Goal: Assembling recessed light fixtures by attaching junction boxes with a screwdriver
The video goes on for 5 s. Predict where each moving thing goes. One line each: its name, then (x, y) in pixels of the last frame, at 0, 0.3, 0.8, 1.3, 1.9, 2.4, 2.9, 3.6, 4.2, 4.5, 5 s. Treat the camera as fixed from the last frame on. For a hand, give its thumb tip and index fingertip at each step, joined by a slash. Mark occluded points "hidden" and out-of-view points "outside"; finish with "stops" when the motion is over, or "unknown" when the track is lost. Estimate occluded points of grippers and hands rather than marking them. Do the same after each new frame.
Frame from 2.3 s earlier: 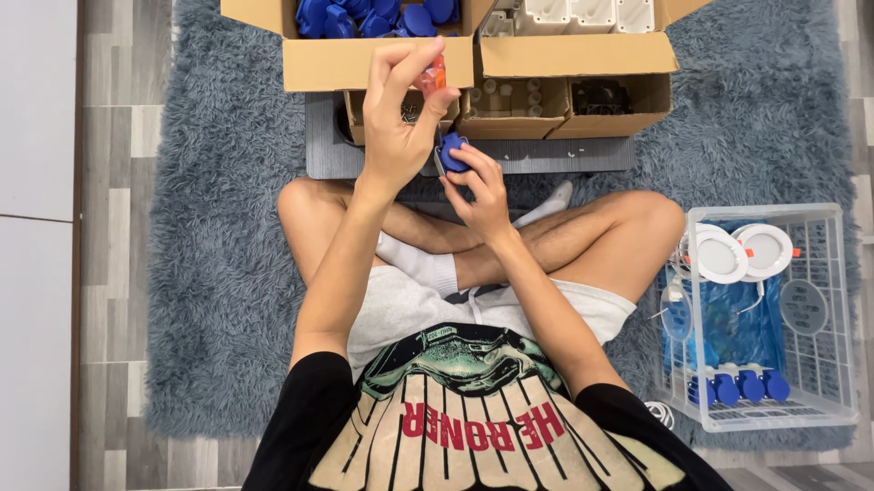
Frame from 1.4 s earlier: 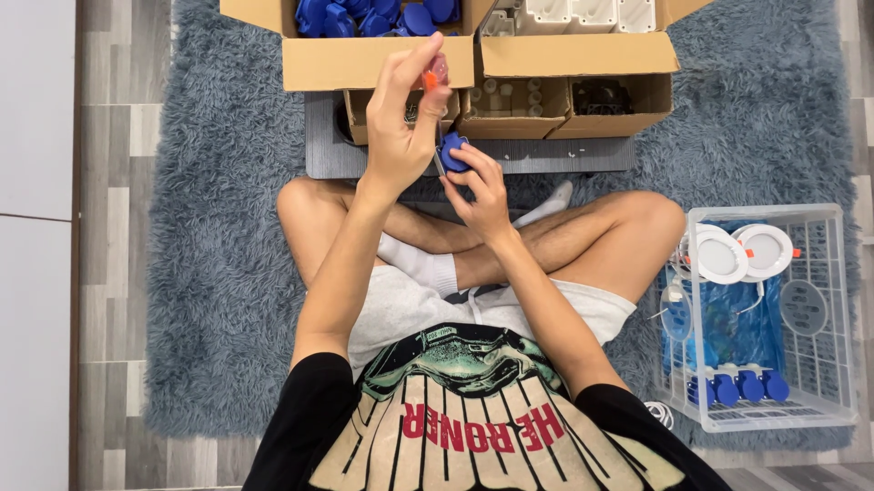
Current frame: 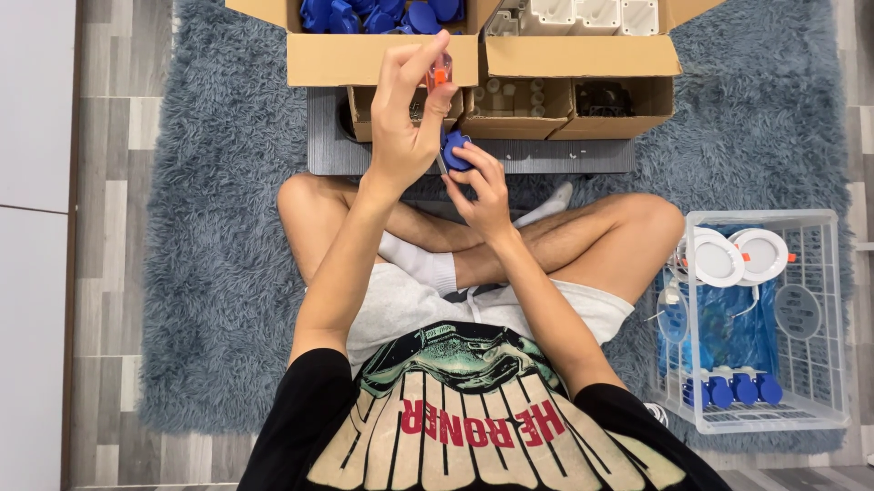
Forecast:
orange-handled screwdriver: (440, 80) (439, 81) (442, 81) (442, 81) (440, 83) (443, 81) (440, 80) (438, 75) (446, 81) (443, 74) (417, 90)
left hand: (456, 82)/(445, 39) (459, 86)/(447, 41) (459, 86)/(447, 37) (464, 89)/(449, 40) (471, 88)/(445, 38) (470, 87)/(446, 36) (464, 83)/(445, 35) (450, 71)/(442, 27) (441, 69)/(445, 26) (460, 76)/(443, 23) (427, 91)/(410, 36)

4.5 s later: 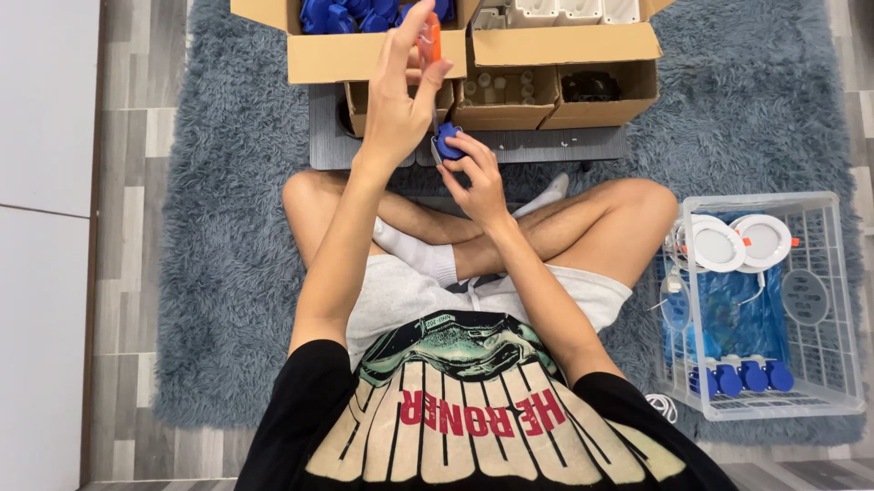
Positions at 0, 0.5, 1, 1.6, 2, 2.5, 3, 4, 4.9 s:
orange-handled screwdriver: (432, 60) (406, 73) (451, 282) (470, 302) (474, 299) hidden hidden (440, 271) (440, 271)
blue socket with white junction box: (448, 143) (447, 144) (449, 144) (449, 146) (463, 176) (463, 256) (463, 261) (475, 265) (471, 265)
left hand: (449, 62)/(428, 9) (416, 75)/(396, 20) (467, 300)/(479, 267) (481, 318)/(490, 299) (472, 300)/(478, 283) (422, 233)/(460, 237) (459, 264)/(462, 235) (473, 283)/(472, 245) (466, 281)/(463, 237)
right hand: (441, 168)/(448, 170) (442, 168)/(448, 170) (438, 163)/(447, 163) (429, 161)/(457, 118) (448, 186)/(470, 152) (456, 275)/(464, 232) (468, 289)/(476, 234) (472, 296)/(481, 234) (469, 290)/(476, 244)

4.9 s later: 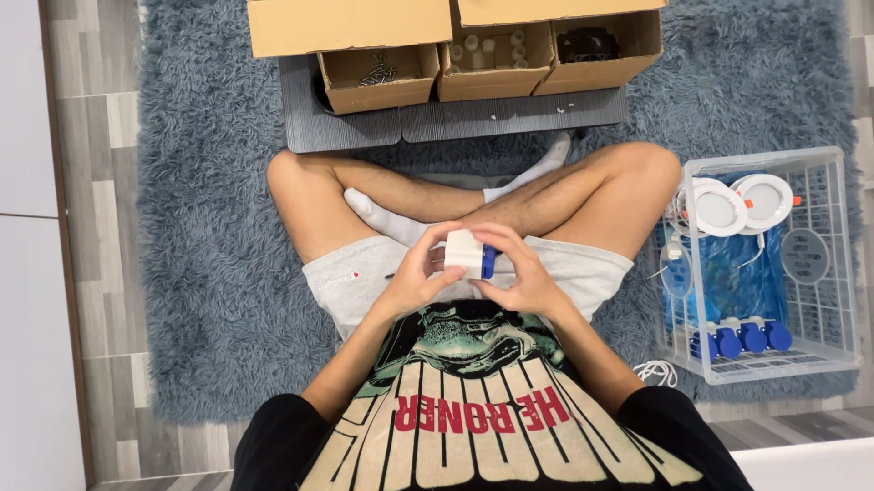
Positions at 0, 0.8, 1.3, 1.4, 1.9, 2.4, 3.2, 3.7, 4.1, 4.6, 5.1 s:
left hand: (465, 272)/(460, 225) (457, 265)/(459, 225) (474, 282)/(466, 238) (474, 284)/(463, 227) (448, 254)/(459, 233) (473, 284)/(462, 234) (451, 256)/(456, 228) (468, 278)/(459, 236) (452, 260)/(453, 221) (464, 274)/(458, 226) (469, 282)/(462, 234)
right hand: (470, 281)/(474, 234) (470, 282)/(475, 233) (475, 258)/(474, 222) (472, 264)/(474, 223) (461, 282)/(462, 246) (476, 260)/(473, 223) (469, 276)/(469, 235) (474, 256)/(472, 222) (468, 282)/(471, 228) (470, 276)/(475, 228) (476, 270)/(476, 219)

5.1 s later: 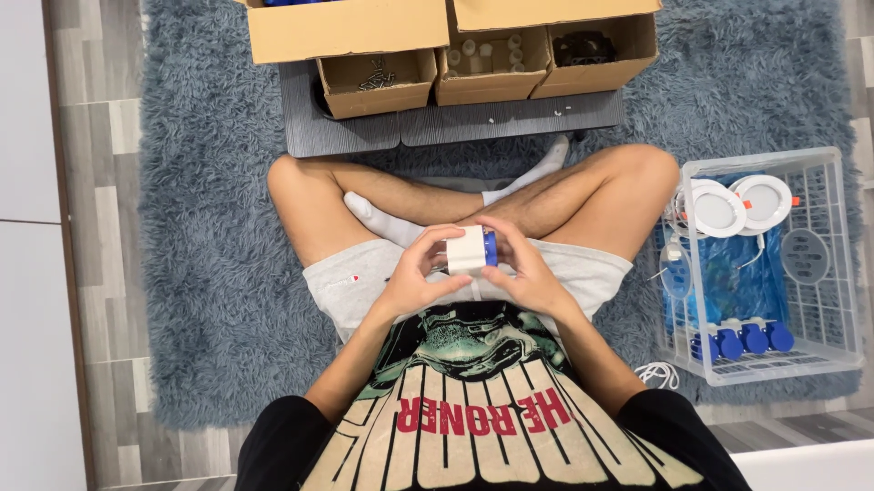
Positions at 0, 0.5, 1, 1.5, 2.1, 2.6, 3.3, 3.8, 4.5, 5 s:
blue socket with white junction box: (471, 250) (472, 257) (472, 256) (472, 258) (469, 258) (479, 255) (570, 282) (693, 338) (784, 379) (743, 346)
left hand: (471, 282)/(464, 234) (456, 256)/(465, 228) (472, 279)/(466, 237) (466, 273)/(463, 228) (468, 274)/(468, 238) (477, 278)/(471, 227) (542, 317)/(555, 273) (516, 276)/(526, 252) (500, 267)/(503, 246) (488, 249)/(492, 225)
right hand: (477, 270)/(478, 219) (470, 281)/(472, 240) (487, 256)/(479, 221) (476, 279)/(479, 235) (476, 277)/(476, 230) (480, 284)/(486, 234) (547, 307)/(557, 265) unknown

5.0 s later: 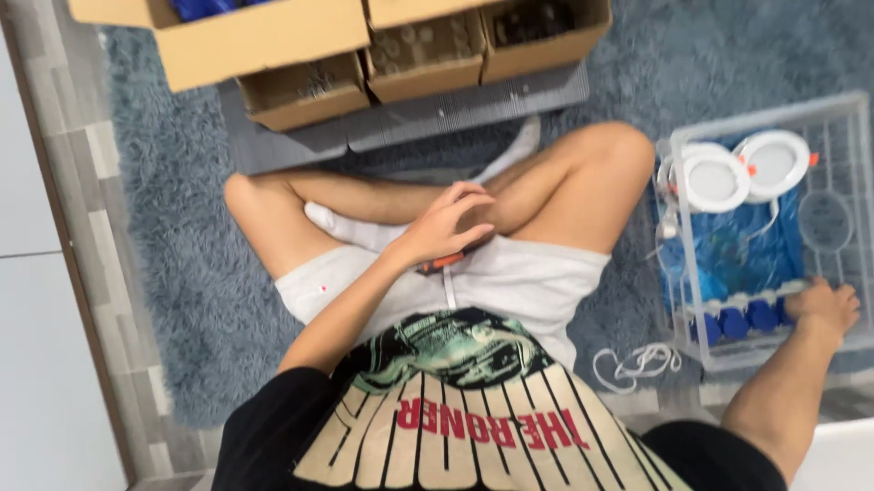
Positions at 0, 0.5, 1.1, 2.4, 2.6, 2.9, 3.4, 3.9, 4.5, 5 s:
blue socket with white junction box: (795, 300) (838, 298) stops
blue socket with black terminal core: hidden hidden hidden (419, 157) (436, 153) (443, 145) (439, 140) (438, 143) (426, 134) (426, 134)
thin black gasket: hidden hidden hidden hidden hidden hidden (582, 42) (542, 82) (448, 174) (451, 201)
left hand: (486, 227)/(490, 200) outside outside (446, 179)/(412, 153) (463, 166)/(434, 148) (468, 161)/(440, 140) (464, 157)/(437, 132) (461, 158)/(439, 135) (435, 175)/(438, 171) (432, 201)/(433, 199)
right hand: (802, 293)/(815, 278) (683, 165)/(694, 138) (605, 135)/(618, 130) (556, 44)/(583, 54) (537, 44)/(585, 50) (555, 45)/(589, 37) (591, 43)/(579, 35) (563, 78)/(559, 71) (465, 172)/(459, 173) (467, 198)/(462, 194)

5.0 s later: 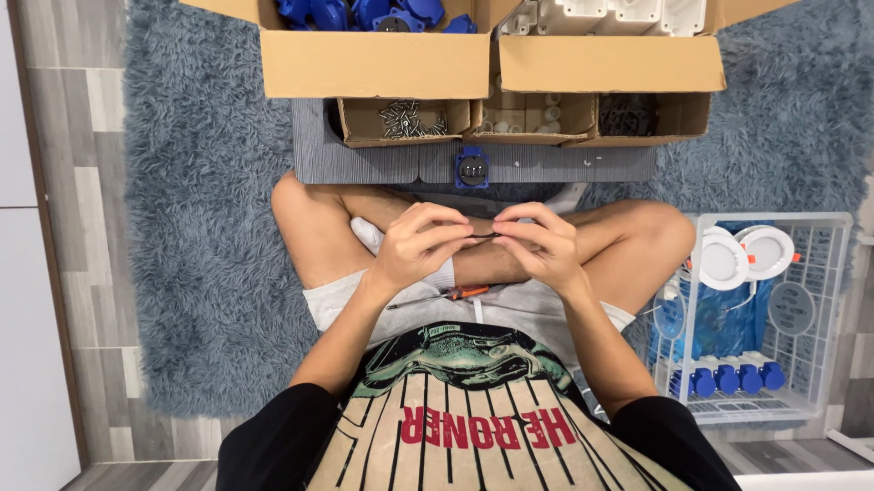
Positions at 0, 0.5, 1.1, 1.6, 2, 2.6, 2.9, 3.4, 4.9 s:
blue socket with black terminal core: (471, 168) (471, 168) (471, 168) (471, 168) (474, 159) (475, 159) (475, 165) (480, 178) (476, 215)
thin black gasket: (483, 235) (487, 189) (477, 165) (477, 164) (474, 163) (474, 164) (474, 169) (479, 177) (475, 211)
left hand: (467, 232)/(470, 231) (469, 192)/(473, 193) (465, 172)/(467, 172) (466, 172)/(469, 172) (463, 175)/(466, 176) (472, 184)/(461, 178) (478, 184)/(460, 159) (480, 195)/(466, 166) (460, 210)/(458, 200)
right hand: (496, 233)/(494, 228) (501, 192)/(500, 192) (494, 169)/(491, 167) (493, 169)/(490, 167) (491, 169)/(489, 168) (491, 173)/(488, 175) (494, 175)/(492, 174) (497, 169)/(495, 162) (487, 203)/(489, 196)

